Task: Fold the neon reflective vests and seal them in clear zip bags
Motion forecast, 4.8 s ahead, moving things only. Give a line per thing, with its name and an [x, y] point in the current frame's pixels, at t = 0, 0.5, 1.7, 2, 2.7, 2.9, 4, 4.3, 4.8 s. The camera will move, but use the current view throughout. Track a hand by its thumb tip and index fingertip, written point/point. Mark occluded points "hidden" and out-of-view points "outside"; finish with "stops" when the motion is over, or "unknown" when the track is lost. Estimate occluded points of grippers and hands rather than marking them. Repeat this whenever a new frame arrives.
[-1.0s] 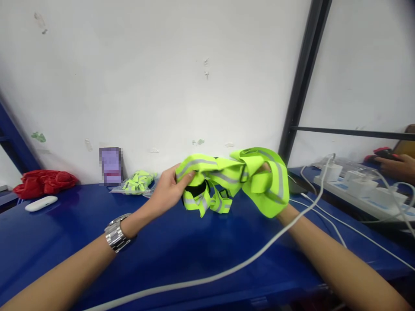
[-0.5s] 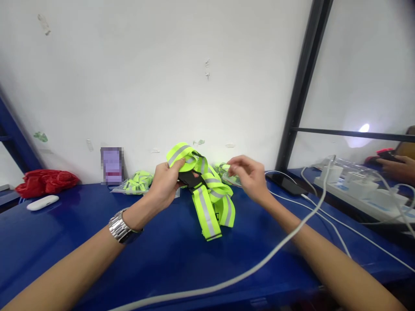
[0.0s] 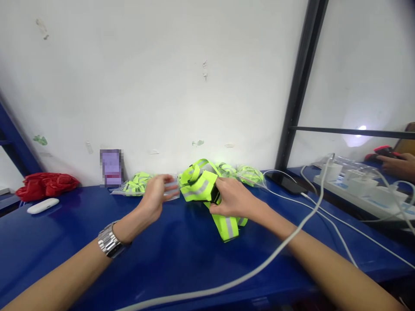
neon reflective strap vest with black buckle: [210, 194] [206, 209] [189, 196] [188, 194] [185, 196] [185, 196] [183, 198] stops
left hand: [171, 174]/[172, 176] [205, 200]/[196, 188] [156, 174]/[151, 173] [192, 222]/[198, 215] [188, 228]/[191, 205] [188, 228]/[194, 209] [186, 232]/[191, 206] [180, 229]/[185, 203] [179, 225]/[181, 196]
right hand: [213, 204]/[214, 192] [212, 243]/[209, 221] [204, 229]/[199, 206] [199, 230]/[196, 209] [201, 225]/[198, 215] [199, 226]/[197, 217] [211, 229]/[203, 207] [215, 219]/[205, 199] [209, 221]/[200, 199]

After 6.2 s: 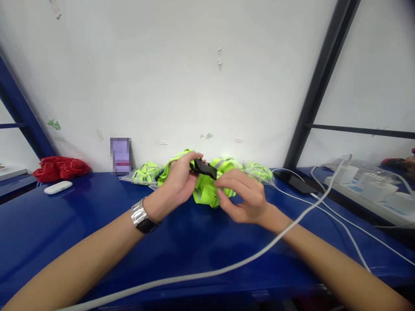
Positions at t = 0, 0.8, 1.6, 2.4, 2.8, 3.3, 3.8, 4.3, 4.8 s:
neon reflective strap vest with black buckle: [203, 180] [207, 130] [203, 190] [204, 193] [203, 193] [204, 192] [204, 195] [202, 197] [199, 194]
left hand: [204, 155]/[201, 156] [202, 81]/[193, 73] [200, 194]/[196, 185] [193, 210]/[206, 201] [203, 205]/[214, 198] [205, 218]/[207, 209] [208, 220]/[206, 222] [206, 218]/[202, 221] [206, 219]/[204, 224]
right hand: [215, 195]/[209, 189] [220, 80]/[227, 79] [214, 194]/[223, 185] [217, 207]/[219, 211] [200, 222]/[208, 213] [208, 204]/[211, 208] [211, 215]/[209, 208] [218, 199]/[226, 210] [204, 227]/[208, 221]

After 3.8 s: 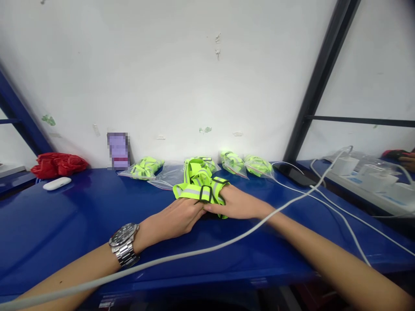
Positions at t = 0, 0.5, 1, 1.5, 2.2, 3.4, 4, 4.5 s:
left hand: [205, 212]/[204, 214] [203, 210]/[200, 213] [203, 211]/[202, 217] [201, 211]/[199, 217] [202, 209]/[197, 219] [195, 224]/[203, 217] [200, 215]/[203, 214] [206, 222]/[214, 220]
right hand: [208, 207]/[207, 201] [215, 191]/[224, 202] [202, 219]/[205, 214] [200, 220]/[208, 214] [204, 217]/[207, 211] [207, 219]/[213, 210] [208, 216]/[215, 209] [211, 219]/[216, 209]

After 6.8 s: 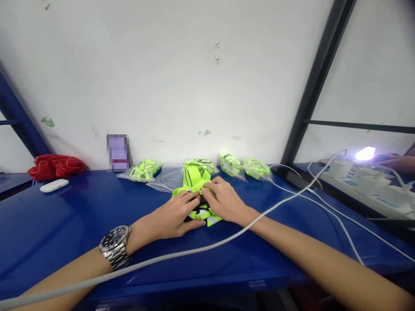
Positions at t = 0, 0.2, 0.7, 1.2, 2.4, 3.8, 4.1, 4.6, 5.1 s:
neon reflective strap vest with black buckle: [200, 197] [200, 197] [199, 197] [202, 194] [202, 200] [201, 206] [198, 207] [197, 205] [203, 202]
left hand: [203, 224]/[207, 204] [199, 223]/[202, 204] [194, 220]/[200, 200] [195, 211]/[201, 202] [197, 197]/[201, 197] [192, 203]/[198, 197] [192, 202]/[193, 201] [192, 204]/[199, 197] [198, 216]/[202, 204]
right hand: [205, 191]/[205, 195] [208, 209]/[202, 194] [213, 210]/[202, 199] [210, 219]/[203, 201] [216, 207]/[206, 193] [207, 195]/[207, 190] [205, 211]/[202, 203] [202, 222]/[207, 206] [206, 221]/[204, 202]

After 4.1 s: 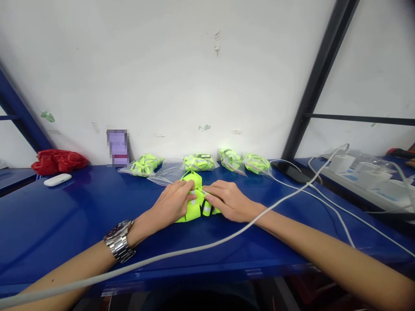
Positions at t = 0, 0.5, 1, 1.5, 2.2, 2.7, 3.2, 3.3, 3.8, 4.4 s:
neon reflective strap vest with black buckle: [198, 199] [197, 197] [203, 193] [205, 201] [203, 196] [206, 196] [205, 194] [205, 193] [213, 185] [213, 171]
left hand: [192, 194]/[193, 194] [192, 195]/[199, 189] [197, 207]/[201, 196] [199, 192]/[194, 198] [200, 187]/[204, 182] [208, 210]/[203, 182] [205, 205]/[201, 189] [203, 205]/[201, 187] [203, 195]/[210, 174] [210, 167]/[206, 156]
right hand: [204, 202]/[202, 194] [201, 213]/[207, 198] [205, 212]/[203, 193] [203, 186]/[213, 199] [202, 194]/[205, 186] [203, 196]/[203, 188] [204, 204]/[204, 181] [205, 203]/[204, 178] [210, 195]/[213, 173] [216, 166]/[222, 161]

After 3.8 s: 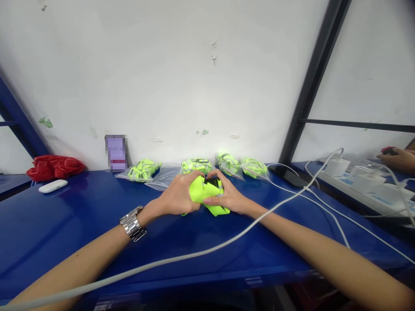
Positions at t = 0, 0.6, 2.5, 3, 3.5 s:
neon reflective strap vest with black buckle: [207, 193] [206, 179] [192, 174] [192, 175] [197, 175]
left hand: [198, 203]/[205, 181] [204, 175]/[200, 164] unknown
right hand: [205, 202]/[208, 180] [210, 174]/[216, 169] [187, 194]/[186, 171] [199, 169]/[201, 170] [192, 184]/[200, 158]

